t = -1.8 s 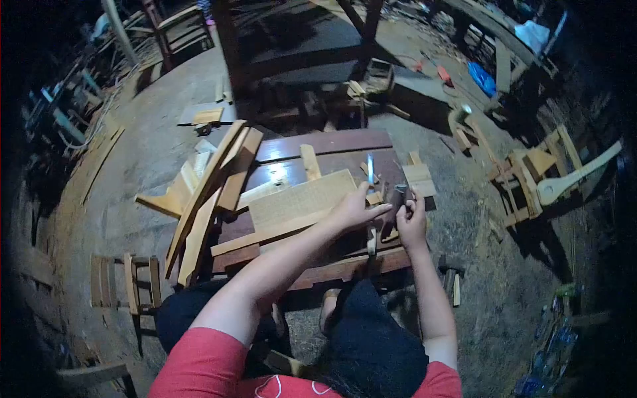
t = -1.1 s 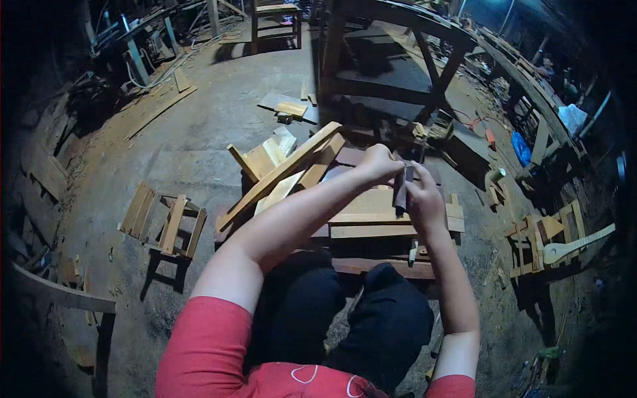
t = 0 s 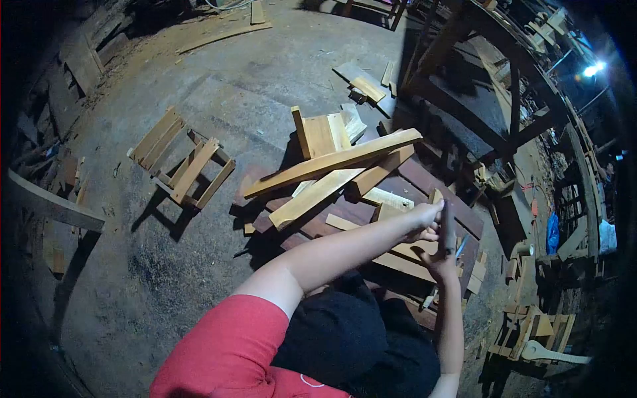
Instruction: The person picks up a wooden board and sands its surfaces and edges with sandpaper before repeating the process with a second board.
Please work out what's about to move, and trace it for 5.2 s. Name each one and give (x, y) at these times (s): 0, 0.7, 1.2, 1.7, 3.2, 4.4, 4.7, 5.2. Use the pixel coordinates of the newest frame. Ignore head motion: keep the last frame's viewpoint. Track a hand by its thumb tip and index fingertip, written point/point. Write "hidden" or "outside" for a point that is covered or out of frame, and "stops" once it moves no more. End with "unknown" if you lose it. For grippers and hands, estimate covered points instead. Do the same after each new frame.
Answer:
folded purple-brown sandpaper: (447, 227) (446, 243) (458, 256) (468, 282) (504, 291) (469, 247) (516, 211) (495, 222)
long pale wooden board: (318, 192) (318, 192) (318, 192) (317, 192) (408, 222) (501, 169) (493, 161) (494, 157)
left hand: (442, 199)/(451, 220) (449, 251)/(439, 248) (294, 198)/(291, 193) (280, 212)/(282, 214) (381, 175)/(353, 162) (576, 94)/(564, 89) (566, 74)/(557, 76) (573, 78)/(569, 85)
right hand: (417, 248)/(439, 217) (455, 249)/(445, 240) (456, 254)/(457, 246) (461, 277)/(470, 279) (503, 284)/(510, 281) (476, 240)/(467, 233) (509, 223)/(515, 208) (489, 244)/(490, 227)

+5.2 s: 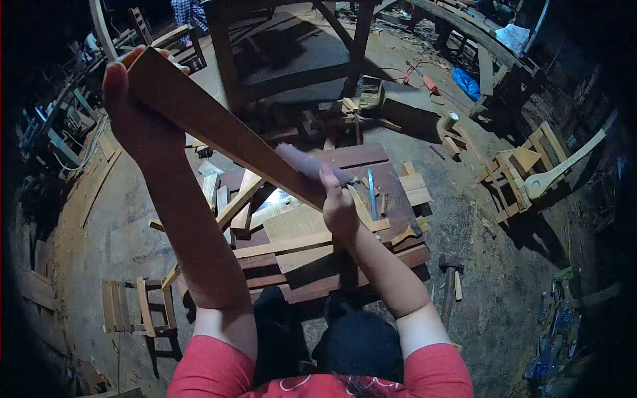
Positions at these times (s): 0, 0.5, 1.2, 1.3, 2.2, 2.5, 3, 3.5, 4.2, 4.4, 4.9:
folded purple-brown sandpaper: (314, 166) (315, 173) (346, 208) (347, 213) (298, 179) (348, 206) (355, 207) (353, 202) (351, 199) (335, 183) (325, 170)
long pale wooden board: (231, 137) (224, 141) (222, 143) (224, 141) (234, 140) (240, 155) (253, 152) (248, 142) (243, 134) (243, 137) (235, 132)
left hand: (104, 81)/(143, 51) (97, 94)/(133, 62) (94, 100)/(133, 63) (94, 97)/(136, 53) (164, 74)/(171, 68) (158, 87)/(164, 80) (143, 93)/(180, 49) (157, 84)/(200, 34) (162, 76)/(193, 41) (151, 98)/(195, 39) (153, 79)/(183, 49)
right hand: (321, 191)/(318, 172) (325, 193)/(320, 181) (343, 206)/(335, 199) (349, 212)/(344, 209) (290, 205)/(289, 186) (345, 206)/(343, 196) (359, 205)/(348, 207) (357, 203)/(350, 200) (350, 193)/(343, 194) (336, 193)/(349, 202) (326, 176)/(322, 177)

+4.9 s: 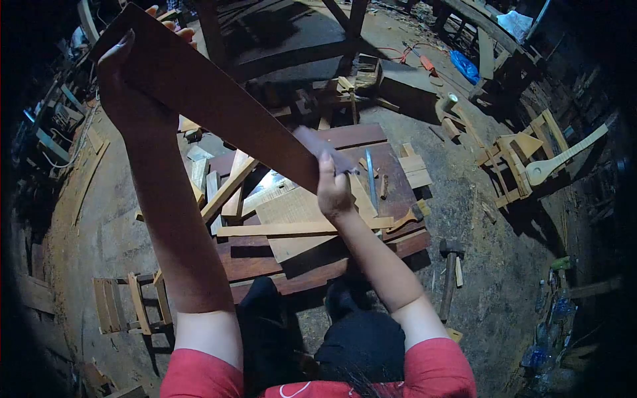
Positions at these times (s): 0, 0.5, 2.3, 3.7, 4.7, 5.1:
folded purple-brown sandpaper: (323, 150) (329, 155) (337, 176) (330, 172) (331, 163) (279, 123)
long pale wooden board: (219, 107) (219, 108) (213, 110) (196, 112) (198, 133) (192, 119)
left hand: (119, 51)/(158, 17) (118, 49)/(154, 15) (75, 63)/(138, 24) (84, 68)/(147, 44) (65, 149)/(114, 62) (62, 124)/(138, 46)
right hand: (325, 156)/(320, 158) (334, 164)/(326, 163) (329, 185)/(331, 179) (325, 177)/(328, 179) (314, 184)/(325, 171) (281, 146)/(275, 137)

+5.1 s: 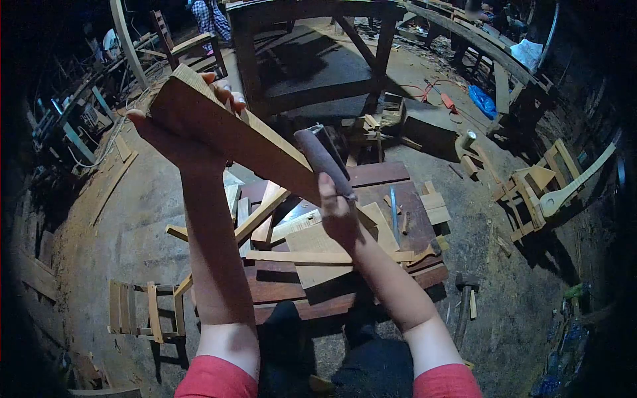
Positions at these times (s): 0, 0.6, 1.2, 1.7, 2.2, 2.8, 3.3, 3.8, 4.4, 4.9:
folded purple-brown sandpaper: (323, 161) (344, 178) (366, 196) (348, 181) (351, 175) (360, 187) (343, 171) (331, 152) (348, 178) (352, 178)
long pale wooden board: (259, 151) (269, 152) (268, 147) (257, 145) (267, 142) (269, 143) (261, 141) (262, 141) (265, 149) (273, 149)
left hand: (124, 128)/(212, 75) (128, 126)/(213, 75) (133, 117)/(220, 68) (133, 118)/(218, 71) (136, 116)/(236, 64) (139, 114)/(236, 63) (135, 115)/(230, 66) (133, 119)/(232, 64) (131, 119)/(222, 67) (131, 118)/(228, 64)
right hand: (326, 182)/(318, 173) (350, 189)/(341, 178) (363, 198)/(355, 191) (352, 186)/(342, 178) (357, 185)/(343, 174) (362, 195)/(356, 191) (351, 183)/(342, 173) (334, 175)/(332, 164) (350, 188)/(344, 178) (355, 189)/(349, 182)

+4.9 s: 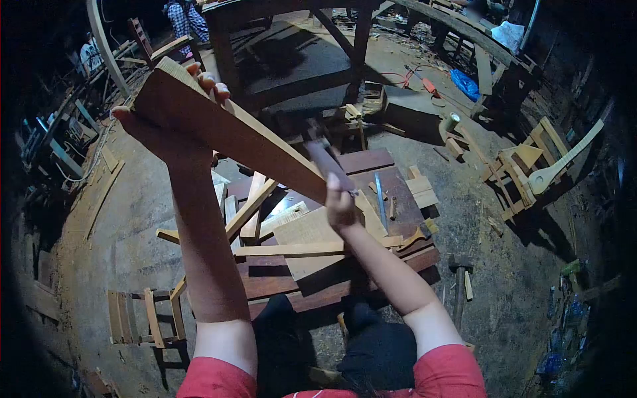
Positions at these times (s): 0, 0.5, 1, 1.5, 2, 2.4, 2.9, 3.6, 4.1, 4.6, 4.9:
folded purple-brown sandpaper: (330, 166) (344, 182) (346, 183) (344, 182) (354, 194) (333, 172) (305, 140) (299, 143) (292, 117) (303, 138) (313, 155)
long pale wooden board: (245, 142) (241, 146) (239, 144) (241, 144) (244, 153) (240, 139) (233, 131) (222, 135) (223, 119) (226, 130) (224, 136)
left hand: (111, 126)/(196, 66) (108, 133)/(182, 73) (110, 135)/(179, 73) (108, 136)/(171, 69) (109, 138)/(174, 78) (110, 134)/(178, 62) (119, 117)/(201, 60) (122, 118)/(182, 68) (123, 115)/(195, 54) (122, 117)/(191, 66) (120, 121)/(188, 70)
right hand: (334, 176)/(328, 170) (341, 188)/(337, 185) (343, 192)/(342, 196) (342, 184)/(336, 182) (348, 192)/(345, 193) (335, 186)/(329, 177) (309, 149)/(291, 133) (296, 148)/(291, 139) (295, 132)/(281, 123) (305, 146)/(289, 135) (317, 162)/(302, 147)

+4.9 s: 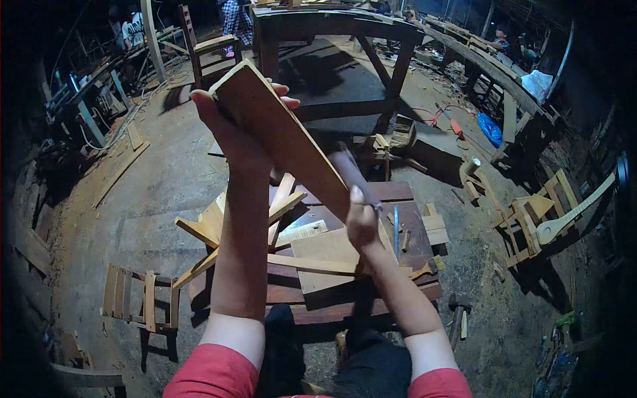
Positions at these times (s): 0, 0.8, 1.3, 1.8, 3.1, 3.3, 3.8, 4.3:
folded purple-brown sandpaper: (353, 179) (361, 197) (370, 213) (365, 217) (348, 200) (372, 223) (374, 222) (362, 213)
long pale wooden board: (289, 146) (292, 153) (292, 173) (293, 171) (297, 164) (297, 164) (294, 164) (289, 166)
left hand: (188, 104)/(265, 75) (181, 106)/(246, 77) (171, 109)/(204, 94) (199, 92)/(207, 90) (215, 82)/(223, 84) (210, 83)/(222, 84) (205, 87)/(221, 86) (202, 89)/(223, 92)
right hand: (357, 187)/(344, 171) (362, 199)/(355, 192) (379, 211)/(372, 218) (361, 214)/(354, 222) (352, 214)/(350, 202) (370, 220)/(364, 223) (372, 219)/(368, 229) (361, 215)/(358, 222)

